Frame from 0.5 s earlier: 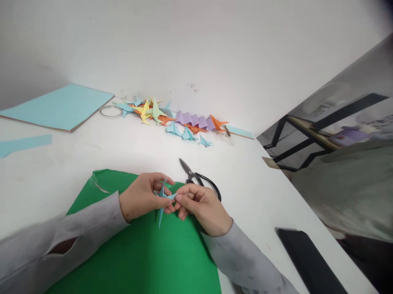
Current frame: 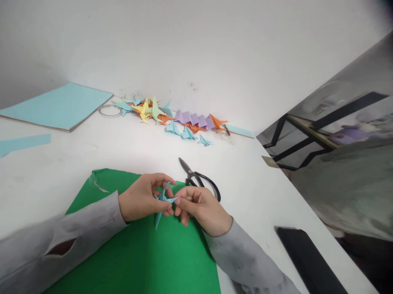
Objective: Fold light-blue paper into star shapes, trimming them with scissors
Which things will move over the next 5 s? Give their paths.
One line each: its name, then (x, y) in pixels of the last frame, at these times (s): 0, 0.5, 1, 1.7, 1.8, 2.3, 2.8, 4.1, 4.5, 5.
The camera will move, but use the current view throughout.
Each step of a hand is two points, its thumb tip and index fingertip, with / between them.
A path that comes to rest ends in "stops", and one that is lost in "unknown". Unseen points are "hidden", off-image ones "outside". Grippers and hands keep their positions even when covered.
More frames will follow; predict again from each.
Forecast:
light-blue origami figure: (163, 198) (163, 191) (163, 193) (158, 178) (158, 177) (175, 170) (171, 192) (166, 184) (166, 183) (163, 188)
left hand: (173, 209)/(177, 188) (178, 197)/(174, 184) (178, 198)/(175, 187) (171, 180)/(164, 173) (171, 178)/(164, 172) (168, 168)/(173, 175) (172, 179)/(178, 200) (178, 190)/(177, 187) (179, 189)/(176, 187) (182, 196)/(176, 190)
right hand: (170, 200)/(176, 204) (180, 185)/(178, 195) (175, 187)/(177, 196) (160, 201)/(175, 187) (160, 201)/(174, 189) (187, 181)/(185, 182) (190, 188)/(186, 191) (175, 196)/(175, 209) (173, 196)/(173, 207) (168, 200)/(174, 211)

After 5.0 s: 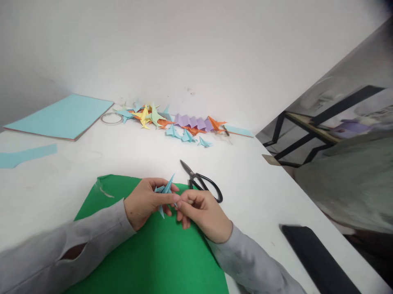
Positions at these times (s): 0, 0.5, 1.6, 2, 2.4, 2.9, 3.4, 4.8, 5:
light-blue origami figure: (166, 190) (166, 190) (170, 193) (167, 197) (167, 195) (165, 201) (163, 204) (165, 195) (165, 196)
left hand: (184, 198)/(178, 192) (181, 199)/(181, 192) (179, 201)/(180, 199) (180, 206)/(181, 204) (182, 202)/(179, 200) (179, 198)/(176, 199) (177, 199)/(176, 199) (183, 202)/(179, 202) (182, 202)/(179, 203)
right hand: (171, 202)/(178, 212) (173, 203)/(176, 210) (180, 195)/(182, 204) (180, 198)/(182, 206) (179, 198)/(180, 200) (177, 207)/(179, 202) (177, 206)/(176, 203) (179, 198)/(179, 199) (178, 200)/(180, 200)

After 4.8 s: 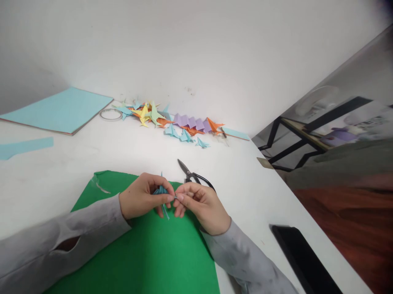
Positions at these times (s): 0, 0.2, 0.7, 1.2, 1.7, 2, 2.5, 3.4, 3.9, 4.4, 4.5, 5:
light-blue origami figure: (161, 192) (162, 192) (161, 193) (160, 192) (161, 192) (161, 191) (161, 190) (161, 189) (164, 190) (168, 196) stops
left hand: (179, 198)/(175, 199) (178, 199)/(175, 199) (176, 201)/(174, 200) (175, 199)/(174, 199) (176, 198)/(175, 198) (177, 198)/(174, 198) (178, 195)/(175, 196) (180, 193)/(176, 194) (177, 193)/(175, 190) (177, 191)/(176, 188) (176, 193)/(175, 189) (174, 186)/(173, 186)
right hand: (175, 195)/(175, 196) (175, 196)/(176, 197) (172, 197)/(174, 198) (172, 195)/(174, 200) (173, 192)/(175, 199) (173, 191)/(176, 198) (173, 190)/(176, 196) (174, 185)/(177, 194) (176, 189)/(176, 195) (179, 189)/(175, 192) (180, 190)/(174, 191) (180, 189)/(175, 186)

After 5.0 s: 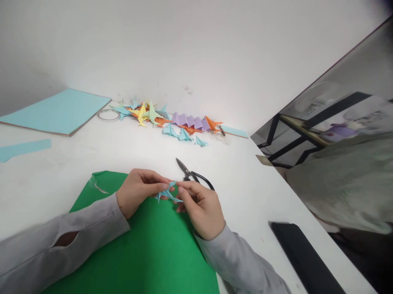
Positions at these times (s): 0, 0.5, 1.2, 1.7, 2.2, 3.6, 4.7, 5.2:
light-blue origami figure: (167, 193) (167, 194) (176, 180) (171, 204) (169, 207) (171, 208) (169, 209) (172, 205)
left hand: (172, 186)/(171, 185) (173, 188)/(171, 186) (173, 186)/(180, 171) (171, 180)/(169, 191) (173, 188)/(170, 195) (172, 191)/(167, 198) (173, 190)/(166, 202) (172, 197)/(170, 197)
right hand: (178, 188)/(173, 186) (177, 186)/(178, 189) (177, 182)/(179, 180) (176, 200)/(177, 199) (174, 203)/(175, 202) (174, 204)/(175, 203) (174, 208)/(175, 204) (177, 203)/(178, 200)

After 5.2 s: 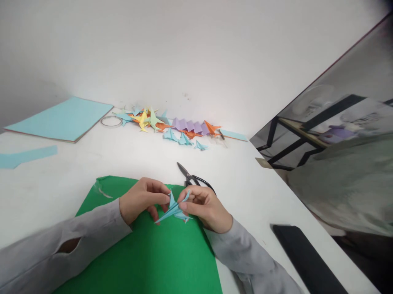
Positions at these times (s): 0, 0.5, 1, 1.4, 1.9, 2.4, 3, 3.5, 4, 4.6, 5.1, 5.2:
light-blue origami figure: (174, 208) (174, 208) (174, 209) (174, 208) (174, 209) (182, 205) (173, 193) (172, 190) (170, 187) (175, 190) stops
left hand: (174, 200)/(173, 200) (169, 200)/(170, 203) (168, 198)/(170, 203) (170, 196)/(170, 199) (166, 197)/(171, 200) (176, 203)/(175, 211) (181, 199)/(173, 210) (179, 196)/(174, 206) (178, 193)/(172, 204) (180, 197)/(173, 204) (177, 190)/(172, 195) (175, 190)/(172, 197)
right hand: (179, 206)/(180, 203) (177, 208)/(179, 204) (177, 209)/(179, 205) (177, 205)/(179, 204) (178, 206)/(179, 204) (187, 200)/(187, 199) (184, 194)/(183, 185) (186, 188)/(185, 188) (185, 188)/(185, 186) (179, 191)/(181, 194) (182, 191)/(184, 195) (179, 196)/(180, 192)

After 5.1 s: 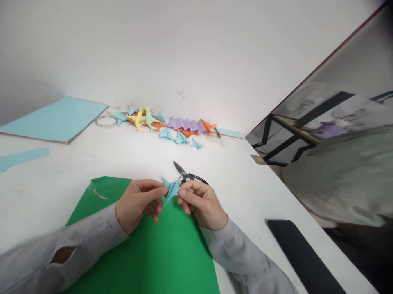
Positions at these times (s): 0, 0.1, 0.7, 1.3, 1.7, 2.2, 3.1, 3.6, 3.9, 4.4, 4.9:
light-blue origami figure: (172, 189) (173, 191) (178, 194) (167, 200) (173, 190) (174, 193) (168, 197) (165, 199) stops
left hand: (173, 189)/(168, 194) (171, 189)/(168, 196) (176, 198)/(172, 194) (173, 191)/(166, 202) (173, 192)/(170, 185) (168, 194)/(172, 194) (172, 194)/(168, 198) (173, 200)/(170, 201) (173, 198)/(169, 200) stops
right hand: (178, 190)/(180, 194) (175, 195)/(177, 191) (172, 196)/(175, 193) (173, 202)/(168, 200) (176, 195)/(177, 192) (176, 197)/(179, 195) (175, 194)/(176, 190) (186, 183)/(184, 192) (181, 193)/(181, 188) (181, 193)/(182, 191) (181, 192)/(182, 191)

